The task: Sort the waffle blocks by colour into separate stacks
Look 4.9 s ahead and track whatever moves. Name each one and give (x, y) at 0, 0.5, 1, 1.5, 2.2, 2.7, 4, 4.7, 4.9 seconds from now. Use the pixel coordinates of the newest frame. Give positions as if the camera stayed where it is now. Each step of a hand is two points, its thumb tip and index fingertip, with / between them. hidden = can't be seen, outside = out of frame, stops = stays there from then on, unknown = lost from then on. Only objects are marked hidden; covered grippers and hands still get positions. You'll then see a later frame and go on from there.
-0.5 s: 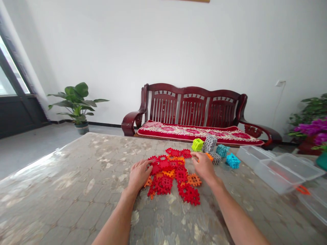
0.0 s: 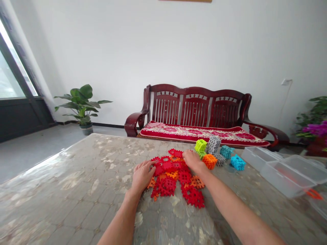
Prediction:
orange waffle block: (179, 160) (180, 159) (187, 162) (190, 164) (187, 163) (194, 157) (218, 157) (220, 171) (220, 171)
right hand: (186, 157)/(184, 159) (186, 156)/(184, 157) (194, 164)/(188, 161) (187, 165)/(192, 159) (188, 165)/(191, 160) (195, 160)/(198, 149) (218, 155)/(228, 151) (216, 156)/(219, 155) (219, 162)/(219, 157)

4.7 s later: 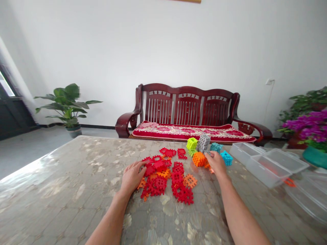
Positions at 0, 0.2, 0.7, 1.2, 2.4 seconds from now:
orange waffle block: (209, 167) (209, 168) (212, 167) (207, 176) (204, 175)
right hand: (206, 154)/(209, 152) (209, 159)/(209, 154) (217, 171)/(211, 159) (211, 182)/(209, 168) (194, 154)/(201, 146)

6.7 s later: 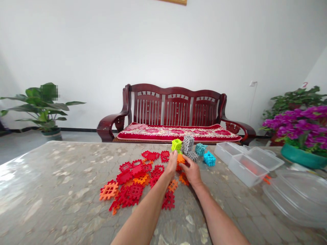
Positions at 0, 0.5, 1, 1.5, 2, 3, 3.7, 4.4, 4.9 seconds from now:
orange waffle block: (183, 179) (183, 179) (183, 179) (183, 179) (186, 182) (181, 156) (178, 158) stops
left hand: (176, 151)/(178, 150) (176, 151)/(178, 152) (168, 149)/(170, 148) (106, 165)/(104, 161) (109, 169)/(110, 163) (109, 170)/(112, 165) stops
right hand: (180, 163)/(181, 155) (182, 163)/(183, 155) (185, 164)/(188, 156) (186, 185)/(186, 170) (190, 185)/(189, 171) (185, 159)/(187, 149) (178, 159)/(184, 147) (179, 155)/(185, 148) (178, 174)/(175, 175)

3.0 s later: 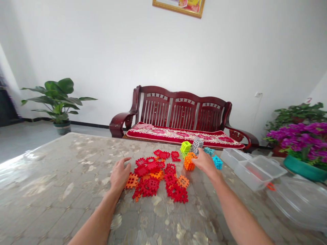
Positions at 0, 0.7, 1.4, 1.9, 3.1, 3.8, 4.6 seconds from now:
orange waffle block: (157, 175) (157, 175) (157, 175) (157, 175) (155, 175) (156, 174) (170, 166)
left hand: (127, 164)/(129, 159) (128, 164)/(129, 159) (128, 164)/(129, 160) (128, 165)/(130, 160) (131, 164)/(134, 161) stops
right hand: (195, 160)/(197, 151) (189, 159)/(195, 149) (190, 156)/(196, 150) (189, 173)/(185, 174) (161, 177)/(156, 175) (164, 173)/(160, 174) (169, 169)/(171, 163)

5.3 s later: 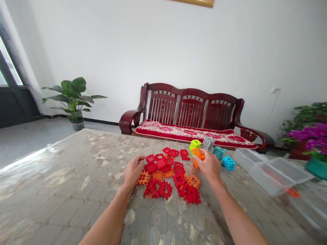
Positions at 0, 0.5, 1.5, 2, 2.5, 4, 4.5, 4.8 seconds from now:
light orange waffle block: (143, 178) (143, 178) (143, 178) (141, 177) (141, 177) (202, 174) stops
left hand: (142, 161)/(145, 159) (141, 161)/(145, 159) (139, 157)/(142, 154) (130, 152)/(135, 149) (132, 152)/(137, 149) (141, 160)/(143, 157) (146, 166)/(147, 164) (146, 162)/(147, 161)
right hand: (195, 155)/(200, 150) (199, 155)/(206, 148) (172, 166)/(167, 163) (141, 182)/(143, 174) (145, 179)/(144, 176) (208, 178)/(204, 175) stops

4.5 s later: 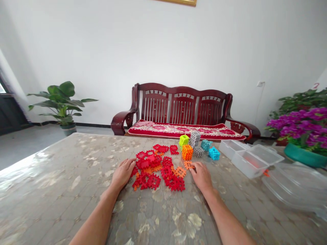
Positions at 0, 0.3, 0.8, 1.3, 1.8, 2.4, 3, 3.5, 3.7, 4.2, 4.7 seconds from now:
light orange waffle block: (188, 164) (188, 164) (188, 165) (188, 165) (187, 165) (188, 164) (189, 163) (190, 165) (190, 165) (190, 165) (202, 162)
light orange waffle block: (180, 172) (180, 172) (180, 172) (180, 172) (180, 172) (180, 172) (178, 173) (188, 164) (189, 162) (189, 163) (202, 160)
right hand: (192, 168)/(190, 165) (193, 169)/(190, 167) (192, 169)/(189, 166) (191, 168)/(189, 166) (191, 168)/(188, 166) (192, 170)/(188, 164) (180, 178)/(179, 168) (187, 169)/(189, 160) (190, 167)/(193, 158) (191, 167)/(193, 159) (203, 164)/(206, 157)

